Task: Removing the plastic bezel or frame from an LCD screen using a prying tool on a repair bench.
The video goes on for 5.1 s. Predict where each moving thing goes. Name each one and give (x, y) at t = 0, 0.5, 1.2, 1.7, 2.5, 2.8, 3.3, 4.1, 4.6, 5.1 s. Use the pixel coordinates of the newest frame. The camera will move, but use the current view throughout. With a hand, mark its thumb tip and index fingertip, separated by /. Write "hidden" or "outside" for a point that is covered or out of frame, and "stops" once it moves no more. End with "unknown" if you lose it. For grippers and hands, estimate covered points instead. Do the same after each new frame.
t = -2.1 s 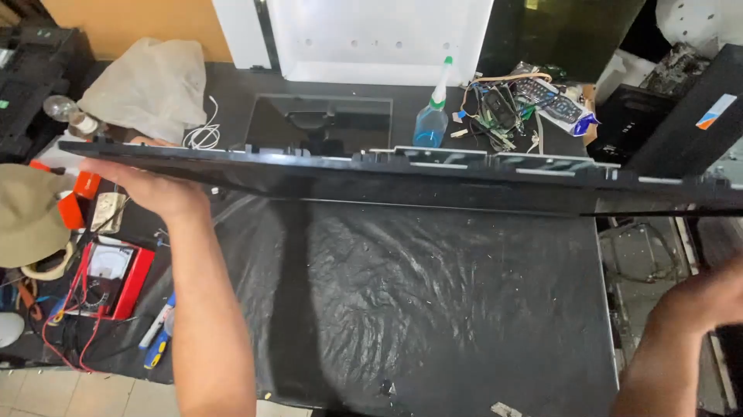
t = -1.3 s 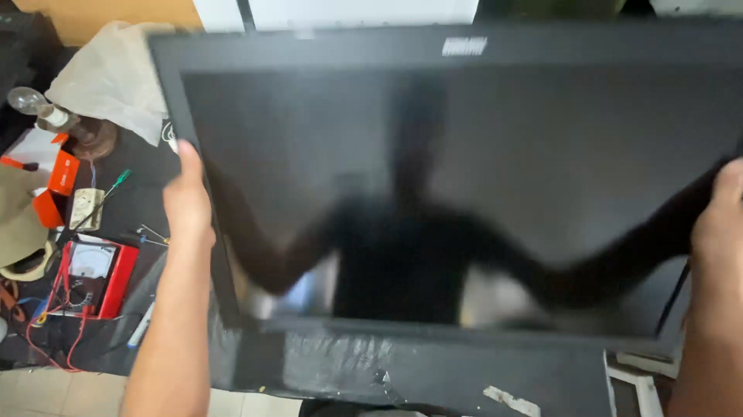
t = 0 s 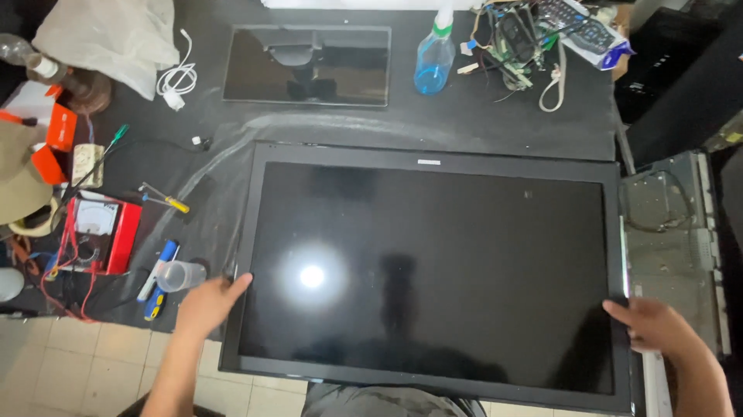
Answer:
LCD panel with silver metal rim: (430, 276) (437, 271) (426, 273) (424, 276) (430, 271) (432, 272) (427, 273) (419, 263) stops
black plastic screen bezel: (430, 273) (436, 270) (426, 272) (424, 274) (430, 270) (432, 271) (427, 270) (419, 261) stops
left hand: (249, 276)/(225, 306) (245, 309)/(227, 327) (241, 325)/(225, 325) (245, 347)/(223, 345) (239, 340)/(207, 360) (241, 288)/(233, 286) (257, 210)/(246, 216) (268, 149)/(251, 167) (265, 180)/(249, 187) (257, 196)/(243, 200)
right hand: (605, 305)/(626, 314) (622, 360)/(604, 331) (598, 354)/(619, 378) (604, 382)/(643, 407) (607, 373)/(624, 396) (615, 317)/(623, 346) (571, 249)/(597, 238) (281, 209)/(298, 175) stops

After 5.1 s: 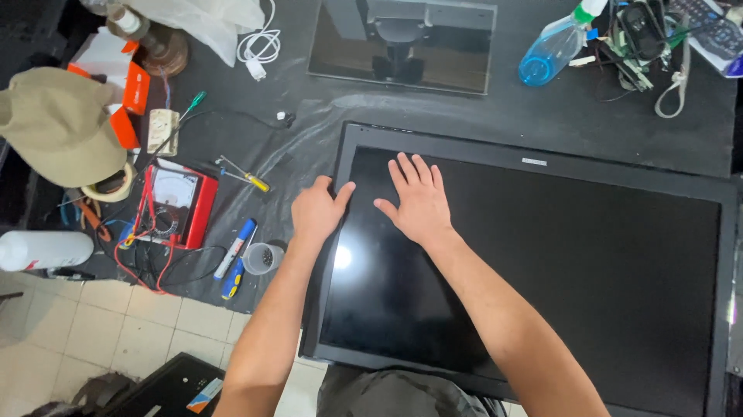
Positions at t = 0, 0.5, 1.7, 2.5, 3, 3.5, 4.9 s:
LCD panel with silver metal rim: (528, 275) (516, 283) (324, 236) (313, 263) (313, 272) (321, 274) (460, 304)
black plastic screen bezel: (528, 272) (508, 285) (294, 238) (287, 262) (284, 272) (291, 273) (431, 306)
left hand: (352, 185)/(329, 186) (325, 289)/(311, 290) (263, 343)/(263, 345) (204, 393)/(283, 341) (228, 407)/(287, 338) (269, 408)/(283, 326) (345, 234)/(355, 234)
right hand: (376, 201)/(392, 165) (335, 243)/(354, 228) (297, 276)/(317, 233) (292, 287)/(325, 236) (278, 285)/(311, 233) (280, 275)/(314, 229) (302, 304)/(330, 262)

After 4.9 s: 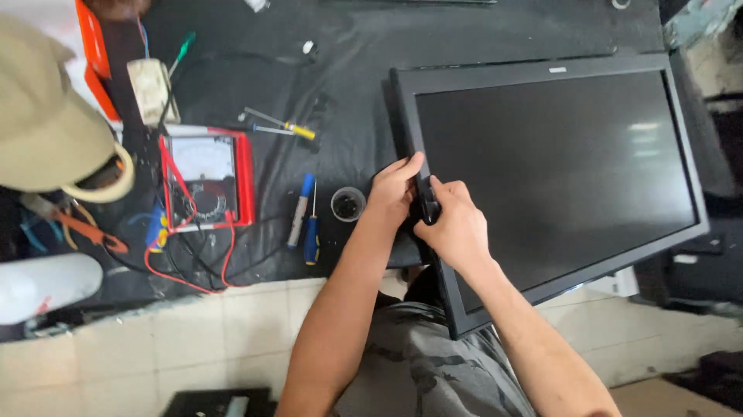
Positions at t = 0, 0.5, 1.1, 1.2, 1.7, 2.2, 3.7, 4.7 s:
LCD panel with silver metal rim: (557, 180) (571, 175) (571, 173) (571, 174) (571, 178) (574, 170) (540, 172) (540, 172)
black plastic screen bezel: (557, 178) (626, 178) (634, 179) (633, 181) (640, 189) (639, 179) (661, 165) (707, 172)
left hand: (427, 154)/(422, 158) (428, 148)/(407, 150) (411, 212)/(434, 225) (411, 221)/(435, 230) (419, 222)/(422, 232) (406, 210)/(409, 215) (445, 255)/(405, 253) (495, 248)/(454, 245)
right hand: (422, 227)/(432, 180) (420, 229)/(431, 183) (417, 228)/(428, 187) (419, 232)/(429, 188) (419, 230)/(433, 185) (417, 218)/(426, 184) (711, 192)/(713, 218) (737, 189)/(724, 207)

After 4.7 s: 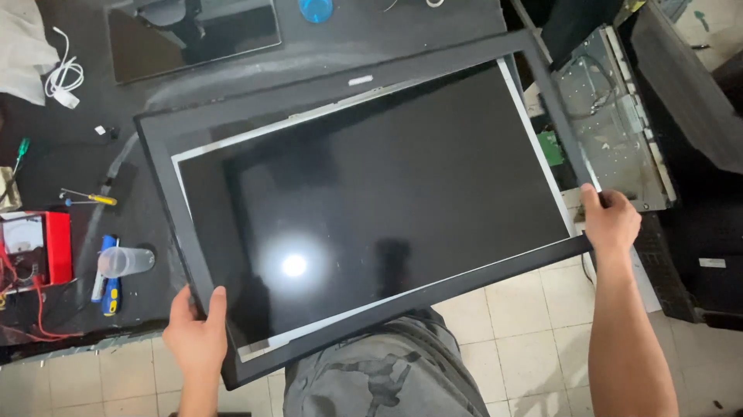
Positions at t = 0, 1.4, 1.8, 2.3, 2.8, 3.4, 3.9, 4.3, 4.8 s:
black plastic screen bezel: (377, 197) outside outside outside outside outside outside hidden hidden
left hand: (219, 292)/(194, 291) outside outside outside outside outside outside outside outside
right hand: (589, 187)/(589, 209) outside outside outside outside outside outside outside outside/(389, 403)

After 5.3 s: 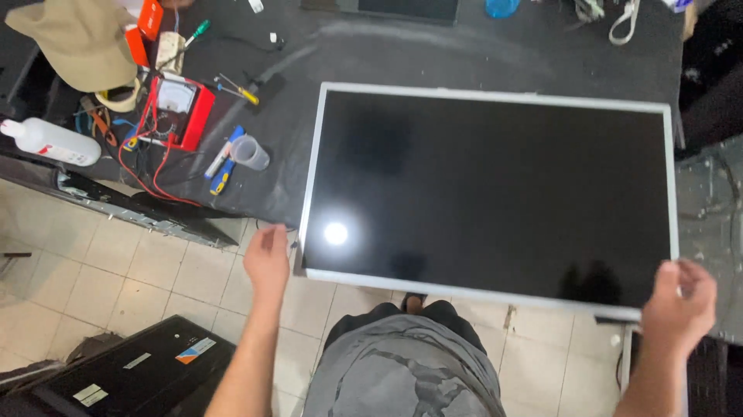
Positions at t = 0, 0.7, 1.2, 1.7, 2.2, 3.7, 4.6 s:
LCD panel with silver metal rim: (493, 193) (498, 201) (485, 184) (475, 188) stops
blue and yellow screwdriver: (222, 177) (222, 177) (222, 177) (222, 172) (171, 187) (262, 235) hidden
left hand: (280, 231)/(283, 230) (302, 184)/(301, 190) (309, 174)/(309, 172) (226, 184)/(209, 174) (178, 186)/(171, 181) (268, 240)/(260, 227) (275, 242)/(278, 248)
right hand: (669, 267)/(680, 265) (688, 214)/(674, 247) unknown

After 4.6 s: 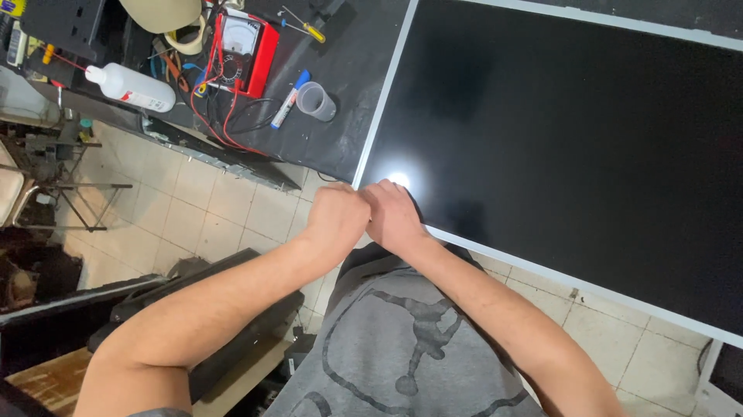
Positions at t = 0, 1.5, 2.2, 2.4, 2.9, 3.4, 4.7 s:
blue and yellow screwdriver: hidden hidden hidden hidden (309, 104) outside outside
left hand: (343, 209)/(347, 216) (338, 212)/(341, 217) (331, 212)/(336, 213) (332, 213)/(335, 219) (315, 115)/(315, 92) outside outside
right hand: (362, 209)/(364, 205) (355, 206)/(364, 212) (358, 208)/(363, 210) (357, 207)/(358, 201) (353, 191)/(359, 193) (420, 133)/(415, 132) (469, 19)/(465, 19)

